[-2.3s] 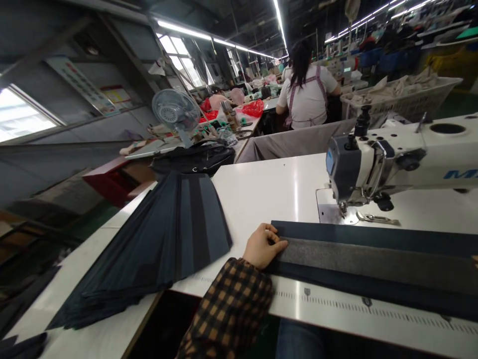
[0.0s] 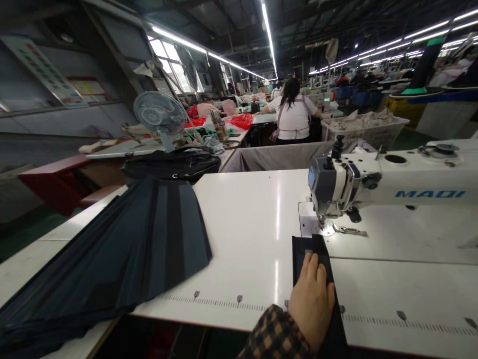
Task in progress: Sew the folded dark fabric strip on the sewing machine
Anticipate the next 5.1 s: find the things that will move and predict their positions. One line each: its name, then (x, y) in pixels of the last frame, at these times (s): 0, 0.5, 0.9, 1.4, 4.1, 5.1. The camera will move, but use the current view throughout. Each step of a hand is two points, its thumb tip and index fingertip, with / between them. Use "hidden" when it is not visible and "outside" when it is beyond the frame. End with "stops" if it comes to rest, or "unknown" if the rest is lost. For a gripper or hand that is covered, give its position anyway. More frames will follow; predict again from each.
dark fabric strip: (323, 324) (331, 307) (332, 305) (338, 312) (341, 291) (347, 332)
left hand: (327, 287)/(326, 269) (332, 286)/(333, 267) (331, 289)/(333, 268) (325, 281)/(330, 266) (324, 254)/(325, 244) unknown

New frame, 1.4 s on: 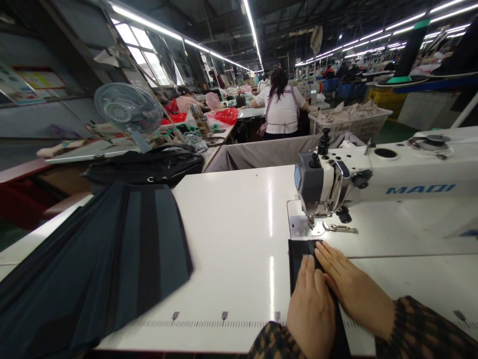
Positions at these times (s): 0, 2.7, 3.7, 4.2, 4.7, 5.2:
dark fabric strip: (333, 324) (335, 298) (343, 346) (352, 354) (351, 329) (345, 314)
left hand: (318, 291)/(323, 272) (316, 259)/(317, 246) unknown
right hand: (325, 278)/(315, 254) (330, 261)/(317, 241) outside/(371, 356) outside (383, 349)/(372, 352) (341, 286)/(324, 260)

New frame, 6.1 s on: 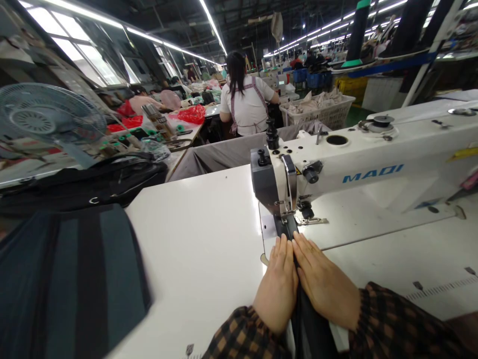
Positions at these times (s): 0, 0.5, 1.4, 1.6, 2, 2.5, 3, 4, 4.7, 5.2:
dark fabric strip: (308, 314) (304, 306) (299, 295) (297, 292) (294, 278) (292, 254) (291, 233) (291, 233) (292, 242) (294, 242)
left hand: (290, 269)/(295, 244) (285, 260)/(293, 236) (288, 262)/(293, 245) (290, 260)/(297, 262) (287, 264)/(290, 241) (289, 259)/(292, 237) (288, 263)/(295, 238) (294, 247)/(294, 241) (294, 289)/(304, 283) (295, 288)/(301, 286)
right hand: (304, 271)/(292, 246) (304, 265)/(289, 238) (302, 268)/(291, 245) (302, 269)/(293, 245) (298, 269)/(291, 242) (302, 264)/(289, 240) (304, 275)/(291, 247) (307, 272)/(295, 251) (315, 284)/(307, 283) (316, 288)/(305, 282)

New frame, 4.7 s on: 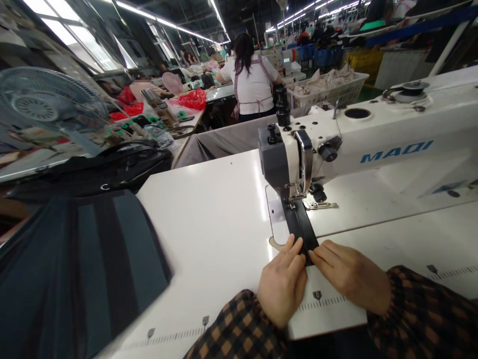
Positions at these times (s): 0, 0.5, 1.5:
dark fabric strip: (300, 224) (301, 224) (293, 211)
left hand: (301, 269)/(311, 264) (302, 268)/(308, 266) (293, 238)/(300, 230)
right hand: (322, 264)/(314, 263) (324, 268)/(312, 262) (304, 230)/(304, 232)

